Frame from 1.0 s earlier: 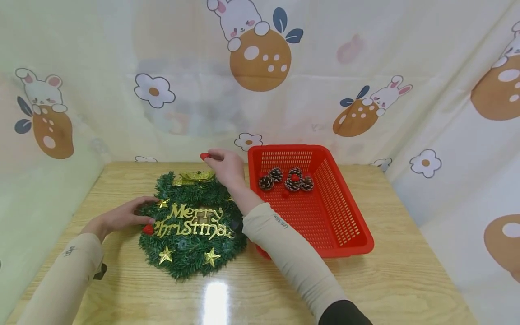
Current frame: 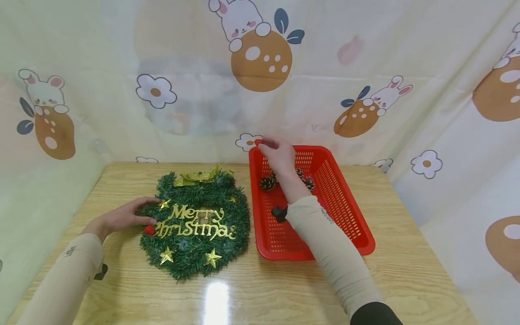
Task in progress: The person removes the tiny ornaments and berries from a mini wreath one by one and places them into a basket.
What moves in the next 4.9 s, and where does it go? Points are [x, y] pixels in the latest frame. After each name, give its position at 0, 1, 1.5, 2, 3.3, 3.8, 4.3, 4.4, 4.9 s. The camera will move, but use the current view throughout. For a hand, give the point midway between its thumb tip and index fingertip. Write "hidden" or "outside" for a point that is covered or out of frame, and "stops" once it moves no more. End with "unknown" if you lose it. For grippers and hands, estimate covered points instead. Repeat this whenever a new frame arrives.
right hand: [269, 142] [307, 161] [308, 165] [310, 161] [262, 142] [234, 144] [214, 151] [213, 152] [205, 160]

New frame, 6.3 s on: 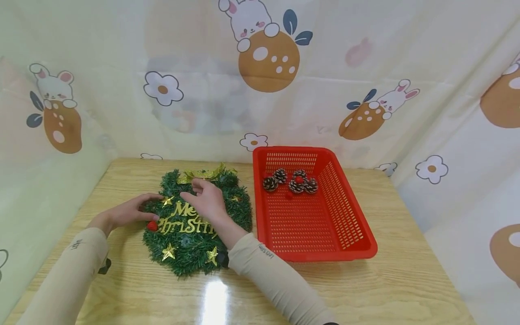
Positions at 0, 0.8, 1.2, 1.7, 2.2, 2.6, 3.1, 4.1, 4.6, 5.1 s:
small red berry: [153, 226] [153, 226] [153, 226] [153, 226] [153, 226] [152, 226] [152, 226] [157, 204] [176, 173] [207, 144]
right hand: [197, 185] [181, 204] [168, 211] [168, 212] [165, 215] [164, 221] [164, 224] [169, 203] [187, 174] [218, 147]

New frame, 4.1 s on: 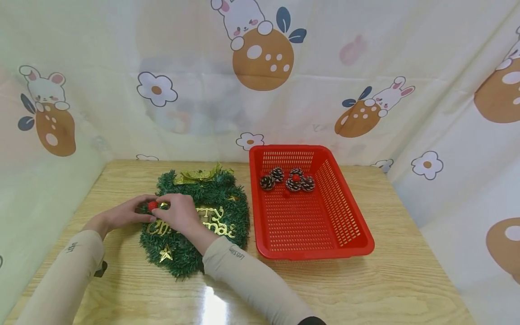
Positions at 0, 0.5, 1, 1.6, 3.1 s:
small red berry: [153, 206] [171, 174] [203, 145] [253, 137] hidden
right hand: [166, 204] [183, 175] [214, 148] [262, 140] [307, 164]

